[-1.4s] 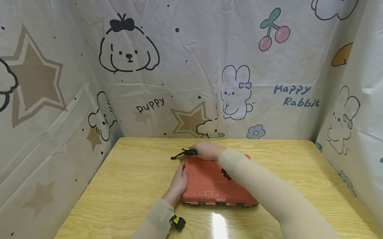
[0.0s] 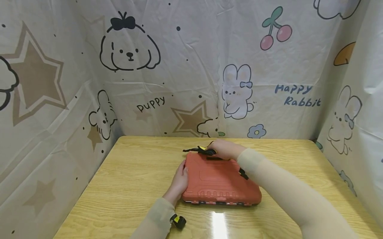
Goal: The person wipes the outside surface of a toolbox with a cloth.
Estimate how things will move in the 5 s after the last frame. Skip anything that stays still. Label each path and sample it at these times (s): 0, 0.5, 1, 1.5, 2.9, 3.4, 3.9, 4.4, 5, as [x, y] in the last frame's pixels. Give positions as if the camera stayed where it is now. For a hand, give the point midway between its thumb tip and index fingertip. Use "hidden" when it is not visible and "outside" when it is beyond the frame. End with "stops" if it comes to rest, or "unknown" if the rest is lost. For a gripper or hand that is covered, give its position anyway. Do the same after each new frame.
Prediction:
yellow cloth with black trim: [207, 151] [215, 150] [219, 149] [225, 149] [246, 148] [253, 149] [256, 152] [261, 162] [266, 172]
right hand: [203, 154] [213, 153] [217, 154] [223, 152] [240, 153] [242, 153] [246, 155] [249, 157] [251, 167]

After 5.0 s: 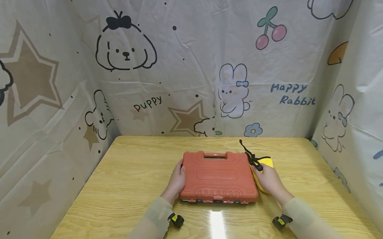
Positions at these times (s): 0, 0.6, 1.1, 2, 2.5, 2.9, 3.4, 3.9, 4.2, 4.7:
yellow cloth with black trim: [263, 171] [267, 182] [271, 190] [273, 208] [272, 212] [268, 217] [262, 220] [253, 219] [242, 220] [229, 220]
right hand: [247, 165] [250, 178] [252, 186] [254, 195] [254, 196] [250, 197] [244, 201] [234, 204] [225, 208] [213, 211]

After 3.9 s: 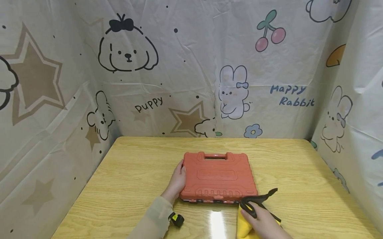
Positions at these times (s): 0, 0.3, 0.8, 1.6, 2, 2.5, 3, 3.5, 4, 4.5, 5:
yellow cloth with black trim: [253, 219] [242, 219] [229, 219] [209, 218] [203, 218] [199, 218] [197, 218] [200, 218] [208, 219] [216, 211] [222, 199]
right hand: [234, 204] [225, 207] [213, 211] [193, 208] [188, 211] [183, 209] [182, 209] [186, 211] [195, 209] [211, 194] [222, 174]

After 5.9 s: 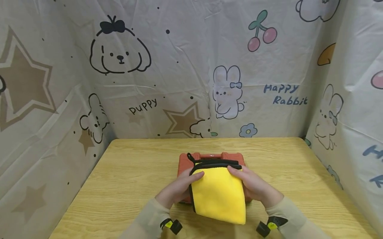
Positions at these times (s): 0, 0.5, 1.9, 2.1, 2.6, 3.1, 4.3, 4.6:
yellow cloth with black trim: [218, 190] [216, 186] [158, 166] [152, 165] [166, 165] [164, 162] [164, 168] [163, 170]
left hand: [204, 171] [200, 167] [148, 147] [145, 147] [163, 150] [174, 154] [174, 166] [173, 170]
right hand: [217, 168] [218, 164] [239, 157] stops

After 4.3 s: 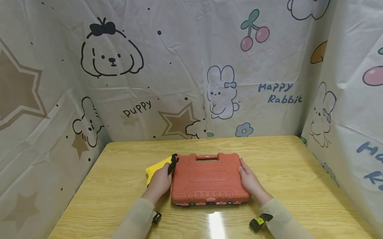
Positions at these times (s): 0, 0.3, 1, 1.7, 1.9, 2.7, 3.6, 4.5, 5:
yellow cloth with black trim: [159, 170] [158, 173] [156, 182] [154, 190] [153, 191] [151, 196] [151, 197] [171, 168] [205, 175]
left hand: [170, 168] [169, 172] [169, 179] [167, 191] [167, 194] [166, 203] [156, 196] [162, 158] [190, 157]

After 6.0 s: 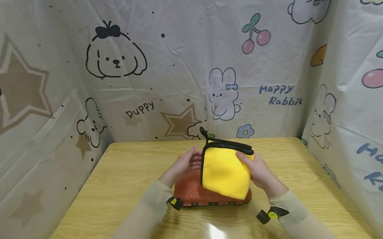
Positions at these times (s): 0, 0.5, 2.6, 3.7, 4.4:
yellow cloth with black trim: [226, 169] [260, 166] [276, 172] hidden hidden
red plastic toolbox: [212, 179] [212, 179] hidden [208, 161] [208, 159]
right hand: [229, 152] [265, 153] [282, 161] unknown

